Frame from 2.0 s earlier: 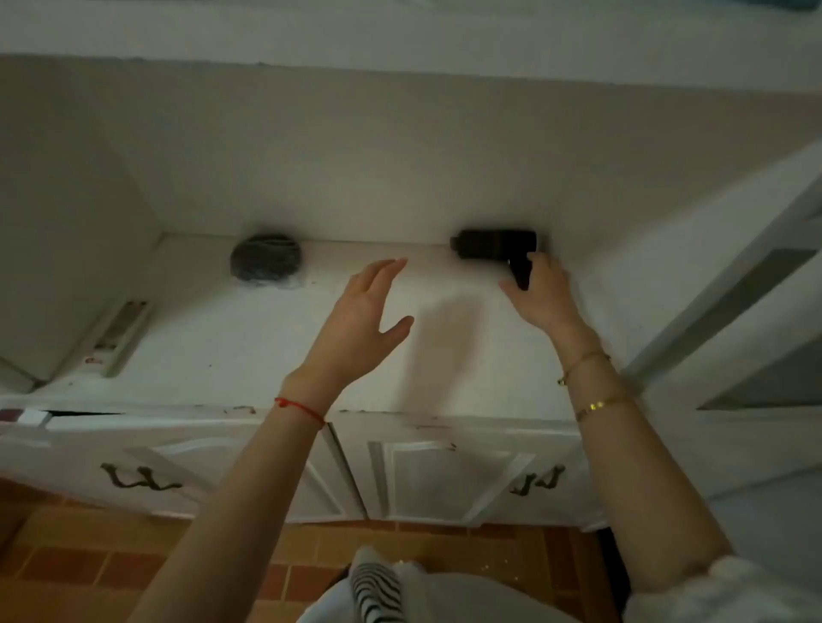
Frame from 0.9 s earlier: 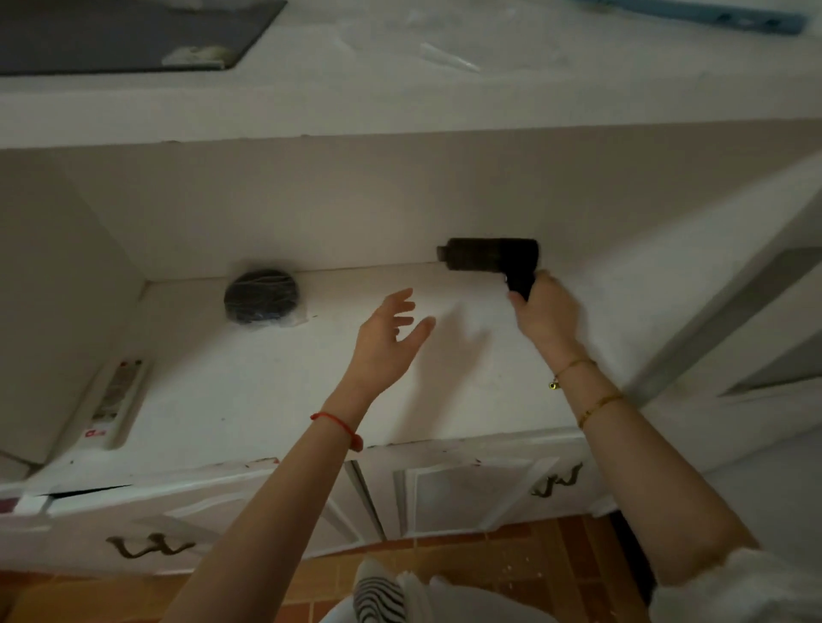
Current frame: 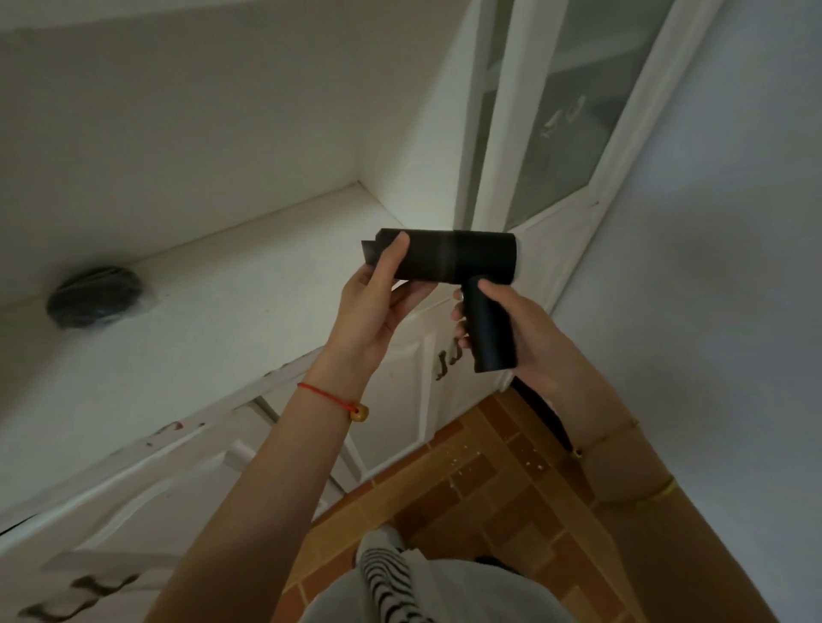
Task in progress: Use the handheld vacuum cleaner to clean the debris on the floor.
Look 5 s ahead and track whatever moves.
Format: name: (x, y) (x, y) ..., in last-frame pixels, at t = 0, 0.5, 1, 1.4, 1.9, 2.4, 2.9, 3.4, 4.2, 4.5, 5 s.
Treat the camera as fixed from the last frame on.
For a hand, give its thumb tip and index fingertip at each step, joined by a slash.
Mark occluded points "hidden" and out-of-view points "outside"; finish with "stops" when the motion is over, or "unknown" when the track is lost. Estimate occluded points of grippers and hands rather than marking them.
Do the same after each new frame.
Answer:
black handheld vacuum cleaner: (459, 261) (646, 398) (705, 424) (644, 371) (640, 352) (685, 349) (699, 346) (645, 340) (518, 449) (494, 458) (475, 457)
left hand: (408, 244)/(414, 253) (572, 368)/(569, 370) (641, 395)/(605, 388) (587, 344)/(567, 345) (580, 326)/(569, 329) (620, 326)/(609, 326) (634, 324)/(624, 324) (594, 328)/(586, 330) (469, 445)/(466, 441) (452, 462)/(449, 454) (447, 470)/(445, 458)
right hand: (474, 288)/(452, 300) (653, 430)/(628, 446) (708, 446)/(684, 468) (644, 389)/(631, 410) (640, 370)/(622, 387) (675, 368)/(667, 385) (687, 365)/(683, 382) (636, 355)/(631, 376) (511, 453)/(516, 464) (488, 460)/(495, 471) (470, 463)/(478, 466)

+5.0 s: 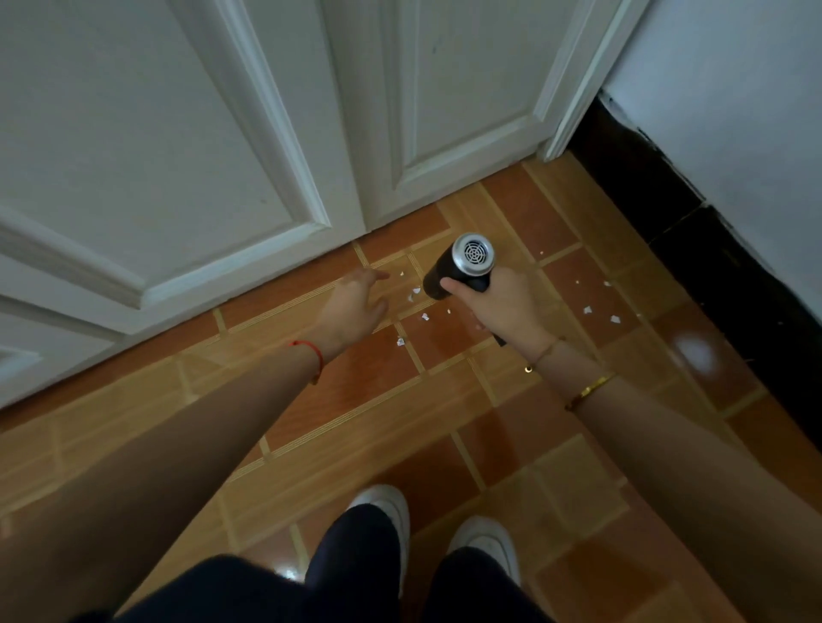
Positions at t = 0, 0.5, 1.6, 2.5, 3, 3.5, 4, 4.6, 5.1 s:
black handheld vacuum cleaner: (461, 266) (439, 277) (429, 304) (503, 285) (483, 250) (513, 243) (574, 260) (589, 281) (585, 240)
left hand: (385, 301)/(385, 276) (385, 317)/(383, 284) (371, 325)/(379, 289) (403, 316)/(417, 282) (417, 317)/(430, 281) (426, 313)/(437, 280) (452, 316)/(469, 285) (481, 323)/(497, 292) (470, 320)/(486, 290)
right hand: (444, 283)/(465, 294) (425, 293)/(444, 289) (414, 322)/(430, 315) (486, 298)/(506, 295) (462, 262)/(487, 252) (493, 252)/(515, 246) (551, 270)/(580, 258) (564, 292)/(594, 281) (563, 245)/(590, 239)

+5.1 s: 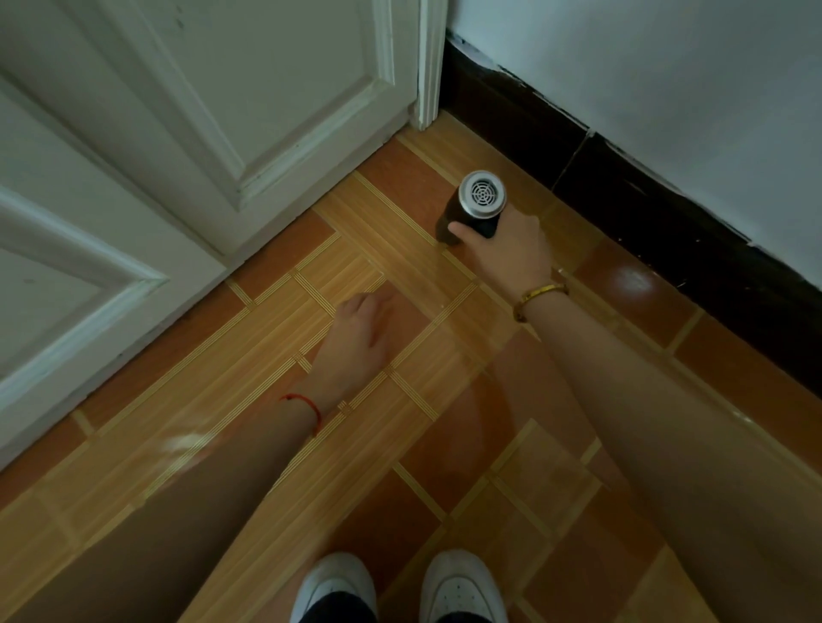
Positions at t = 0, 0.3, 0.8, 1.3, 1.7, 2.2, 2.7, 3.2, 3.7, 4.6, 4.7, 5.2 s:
black handheld vacuum cleaner: (473, 208) (517, 230) (570, 247) (634, 258) (631, 252) (619, 264) (760, 360) outside outside outside outside outside
left hand: (377, 334)/(387, 293) (395, 331)/(401, 293) (427, 333)/(444, 296) (453, 339)/(470, 303) (468, 342)/(485, 304) (479, 344)/(498, 307) (569, 369)/(594, 335) (628, 393)/(661, 363) (667, 421)/(703, 393) outside outside outside
right hand: (449, 221)/(480, 205) (493, 245)/(527, 234) (544, 262)/(572, 256) (602, 268)/(649, 259) (599, 259)/(640, 252) (591, 272)/(627, 259) (729, 360)/(769, 362) (817, 435)/outside outside outside outside outside

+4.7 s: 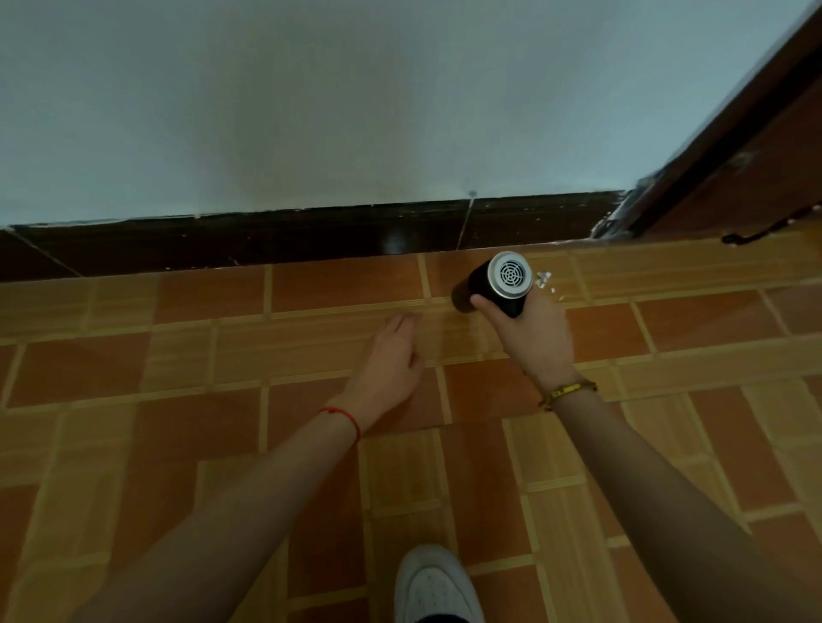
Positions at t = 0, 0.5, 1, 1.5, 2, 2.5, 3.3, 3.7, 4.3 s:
black handheld vacuum cleaner: (498, 285) (493, 287) (543, 283) (580, 265) (602, 256) (616, 278) (600, 329) (655, 384) (701, 465)
left hand: (416, 351)/(420, 310) (427, 351)/(430, 314) (448, 352)/(456, 313) (488, 331)/(498, 295) (489, 335)/(499, 301) (493, 344)/(503, 310) (489, 361)/(500, 325) (514, 390)/(529, 352) (565, 431)/(586, 392)
right hand: (475, 296)/(505, 289) (472, 298)/(502, 287) (519, 291)/(548, 297) (553, 273)/(581, 288) (574, 258)/(603, 272) (589, 281)/(612, 298) (574, 339)/(599, 353) (628, 391)/(656, 406) (674, 470)/(702, 492)

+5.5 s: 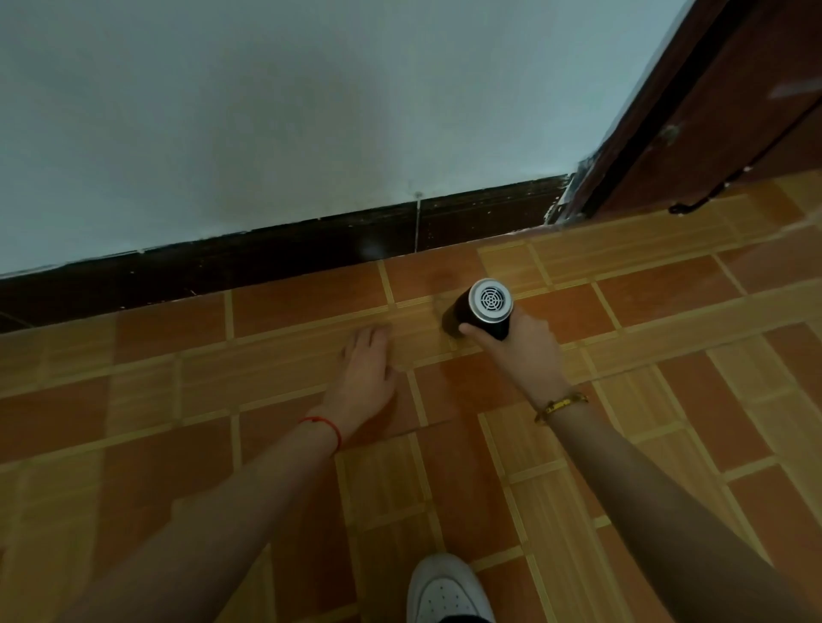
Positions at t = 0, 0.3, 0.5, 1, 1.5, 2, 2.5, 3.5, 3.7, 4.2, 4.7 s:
black handheld vacuum cleaner: (482, 311) (449, 301) (451, 280) (376, 273) (373, 260) (418, 237) (417, 257) (308, 290) (252, 320) (213, 303) (104, 348)
left hand: (387, 368)/(388, 324) (366, 369)/(367, 325) (352, 370)/(353, 325) (321, 374)/(318, 332) (298, 381)/(294, 339) (286, 386)/(282, 344) (298, 382)/(292, 339) (219, 417)/(207, 367) (185, 434)/(168, 386) (106, 483)/(85, 442) (61, 532)/(28, 489)
right hand: (458, 327)/(492, 311) (432, 318)/(463, 291) (430, 294)/(462, 276) (360, 291)/(391, 263) (355, 275)/(393, 251) (392, 253)/(423, 246) (396, 274)/(426, 268) (289, 312)/(322, 282) (232, 347)/(260, 302) (194, 329)/(234, 287) (79, 379)/(125, 327)

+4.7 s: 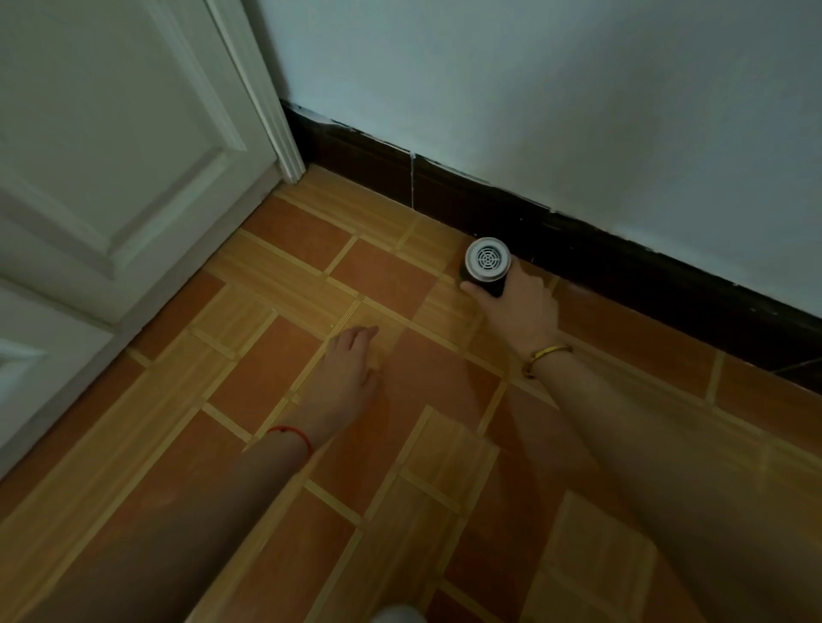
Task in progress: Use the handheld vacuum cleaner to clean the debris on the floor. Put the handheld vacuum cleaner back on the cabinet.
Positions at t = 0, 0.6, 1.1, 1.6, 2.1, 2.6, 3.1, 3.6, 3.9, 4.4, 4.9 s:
black handheld vacuum cleaner: (484, 267) (323, 299) (362, 304) (417, 306) (424, 314) (423, 316) (449, 271) hidden hidden hidden hidden
left hand: (373, 368)/(374, 323) (295, 387)/(293, 349) (308, 318)/(317, 326) (367, 303)/(371, 311) (374, 313)/(372, 320) (376, 317)/(378, 325) (379, 266)/(382, 287) unknown
right hand: (461, 279)/(500, 260) (307, 323)/(339, 299) (352, 305)/(366, 336) (419, 303)/(415, 342) (427, 310)/(421, 349) (426, 315)/(420, 349) (457, 267)/(450, 318) unknown

